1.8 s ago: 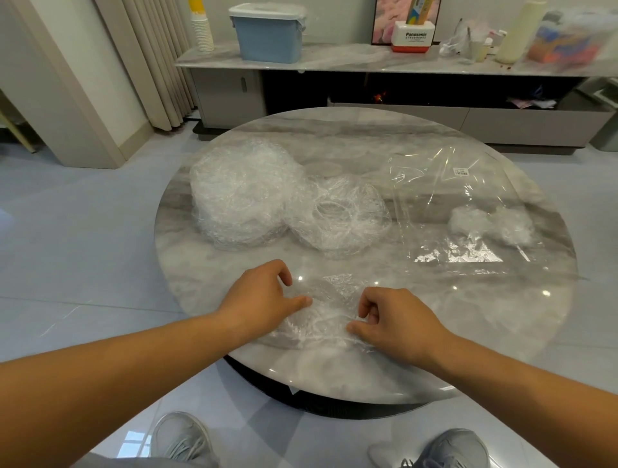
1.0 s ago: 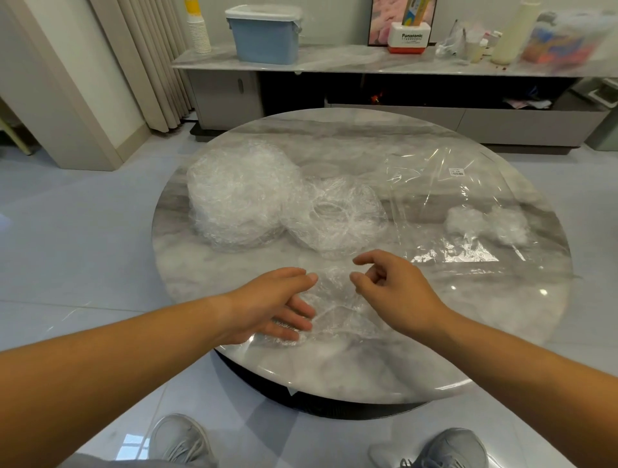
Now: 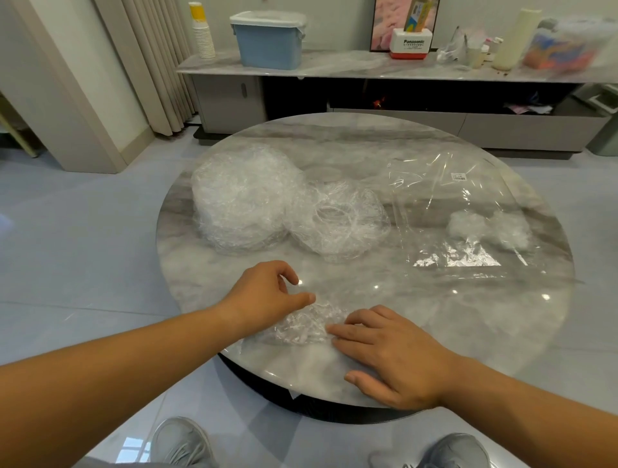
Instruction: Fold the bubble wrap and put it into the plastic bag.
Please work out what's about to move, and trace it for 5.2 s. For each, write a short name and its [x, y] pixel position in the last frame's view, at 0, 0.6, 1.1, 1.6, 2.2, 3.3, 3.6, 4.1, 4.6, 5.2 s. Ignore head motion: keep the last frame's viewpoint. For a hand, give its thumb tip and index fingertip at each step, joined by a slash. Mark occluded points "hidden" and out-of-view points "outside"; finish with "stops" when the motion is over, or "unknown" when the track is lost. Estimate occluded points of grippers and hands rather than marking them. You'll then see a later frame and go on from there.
clear crinkled plastic wrap: [311, 323] [302, 327] [299, 326] [329, 317] [352, 327] [344, 322] [344, 314] [340, 321] [357, 303] [463, 226]
left hand: [316, 296]/[297, 285] [309, 305]/[273, 307] [309, 302]/[286, 303] [323, 279]/[323, 298] [327, 286]/[331, 302] [333, 282]/[345, 287] [324, 279]/[336, 285] [345, 303]/[322, 289] [354, 290]/[340, 292] [419, 234]/[416, 255]
right hand: [346, 370]/[335, 343] [345, 372]/[330, 333] [331, 357]/[325, 331] [336, 376]/[320, 339] [369, 312]/[375, 301] [346, 350]/[326, 313] [347, 361]/[327, 326] [343, 369]/[333, 318] [370, 355]/[348, 315] [493, 214]/[462, 236]

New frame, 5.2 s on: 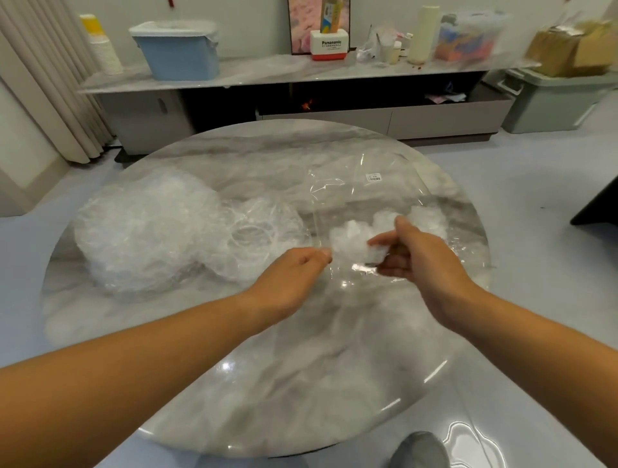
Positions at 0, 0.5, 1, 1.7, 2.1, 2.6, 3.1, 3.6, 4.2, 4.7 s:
clear crinkled plastic wrap: [352, 243] [386, 283] [384, 289] [376, 245] [376, 242] [382, 245] stops
clear crinkled plastic wrap: hidden hidden hidden hidden hidden hidden hidden [255, 232] [244, 247] [236, 260]
clear plastic bag with label: [380, 212] [409, 213] [412, 213] [392, 217] [378, 211] [389, 219] [388, 220] [386, 218] [382, 223] [382, 223]
left hand: [327, 250]/[328, 272] [371, 306]/[361, 269] [371, 303]/[361, 256] [377, 326]/[364, 262] [364, 334]/[358, 274] [371, 331]/[364, 269] [370, 329]/[363, 270] [294, 278]/[279, 265] [228, 298]/[228, 274] [210, 311]/[218, 284]
right hand: [394, 219]/[368, 246] [420, 236]/[396, 280] [414, 248]/[393, 292] [424, 222]/[383, 249] [408, 218]/[387, 239] [420, 237]/[395, 258] [437, 224]/[411, 245] [358, 241]/[342, 271] [261, 283]/[266, 273] [255, 277]/[253, 258]

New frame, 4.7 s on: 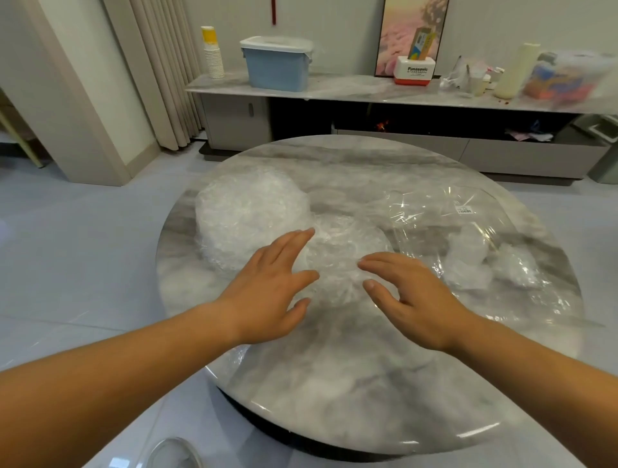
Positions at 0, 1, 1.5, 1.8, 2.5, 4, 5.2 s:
clear crinkled plastic wrap: [338, 261] [335, 330] [337, 331] [342, 333] [345, 348] [312, 350] [371, 365]
left hand: [311, 301]/[316, 279] [319, 348]/[299, 343] [326, 325]/[314, 276] [343, 342]/[327, 315] [338, 309]/[327, 324] [308, 333]/[289, 326] [342, 335]/[342, 343]
right hand: [363, 279]/[355, 262] [359, 350]/[359, 343] [360, 347]/[359, 344] [360, 354]/[357, 348] [367, 341]/[375, 371] [342, 411]/[331, 375] [369, 335]/[386, 347]

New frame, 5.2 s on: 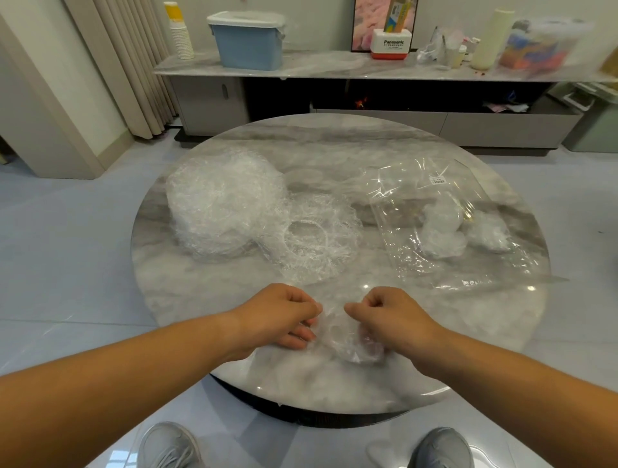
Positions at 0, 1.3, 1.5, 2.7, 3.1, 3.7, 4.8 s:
clear crinkled plastic wrap: [348, 333] [313, 329] [314, 301] [459, 257] [448, 293] [436, 244] [432, 247]
clear plastic bag with label: [446, 223] [446, 223] [446, 223] [459, 218] [471, 224] [456, 222] [451, 222]
left hand: [319, 307]/[320, 315] [315, 318]/[301, 313] [309, 287]/[296, 289] [440, 305]/[429, 293] [436, 305]/[423, 254] [440, 321]/[428, 263] [437, 328]/[430, 272]
right hand: [345, 304]/[361, 315] [324, 372]/[307, 342] [330, 333]/[319, 306] [503, 224]/[473, 257] [489, 251]/[465, 295] [479, 228]/[431, 248] [482, 238]/[444, 259]

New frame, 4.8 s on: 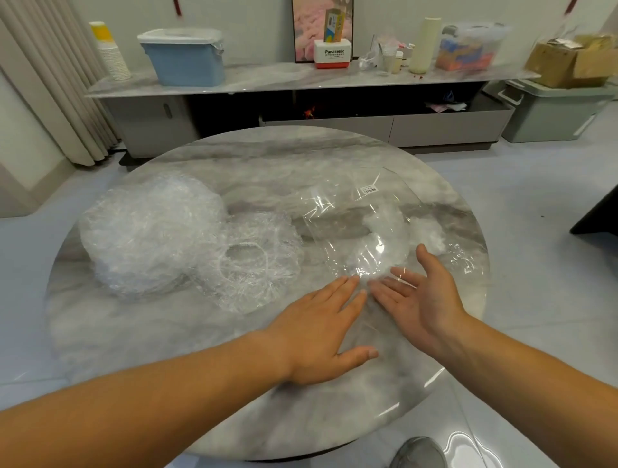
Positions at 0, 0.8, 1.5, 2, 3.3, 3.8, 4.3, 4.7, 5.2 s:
clear crinkled plastic wrap: [372, 258] [356, 251] stops
clear crinkled plastic wrap: [246, 262] [246, 262] [240, 266] [242, 328] [252, 331] [246, 334] stops
clear plastic bag with label: [384, 232] [379, 233] [369, 237] stops
left hand: [374, 348]/[367, 286] [326, 322]/[322, 282] [192, 322]/[205, 284] [215, 394]/[219, 350] [227, 330]/[216, 291] [216, 312]/[212, 300] [209, 300]/[207, 310] [220, 305]/[195, 303] [216, 323]/[187, 317]
right hand: [413, 245]/[384, 270] [380, 256]/[373, 276] [259, 312]/[263, 288] [276, 379]/[270, 362] [265, 338]/[273, 339] [234, 302]/[248, 295] [252, 330]/[265, 350] [262, 373]/[275, 366] [263, 361]/[281, 363]

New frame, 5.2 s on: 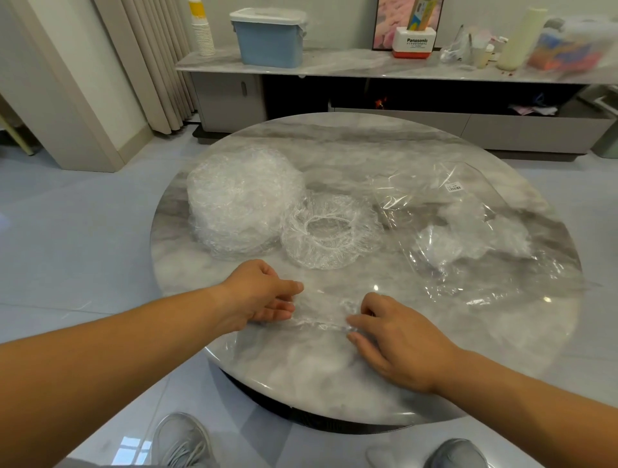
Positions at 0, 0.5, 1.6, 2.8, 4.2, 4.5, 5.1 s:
clear crinkled plastic wrap: [321, 309] [310, 302] [303, 318] [321, 312] [310, 311] [311, 317] [331, 297]
left hand: [304, 289]/[278, 279] [327, 264]/[286, 251] [313, 318]/[278, 287] [310, 277]/[313, 287] [321, 271]/[318, 284] [314, 269]/[303, 273] [328, 290]/[314, 286]
right hand: [350, 332]/[359, 338] [352, 323]/[362, 331] [316, 344]/[306, 321] [315, 373]/[302, 332] [324, 346]/[309, 314] [317, 361]/[309, 331] [352, 306]/[345, 294]

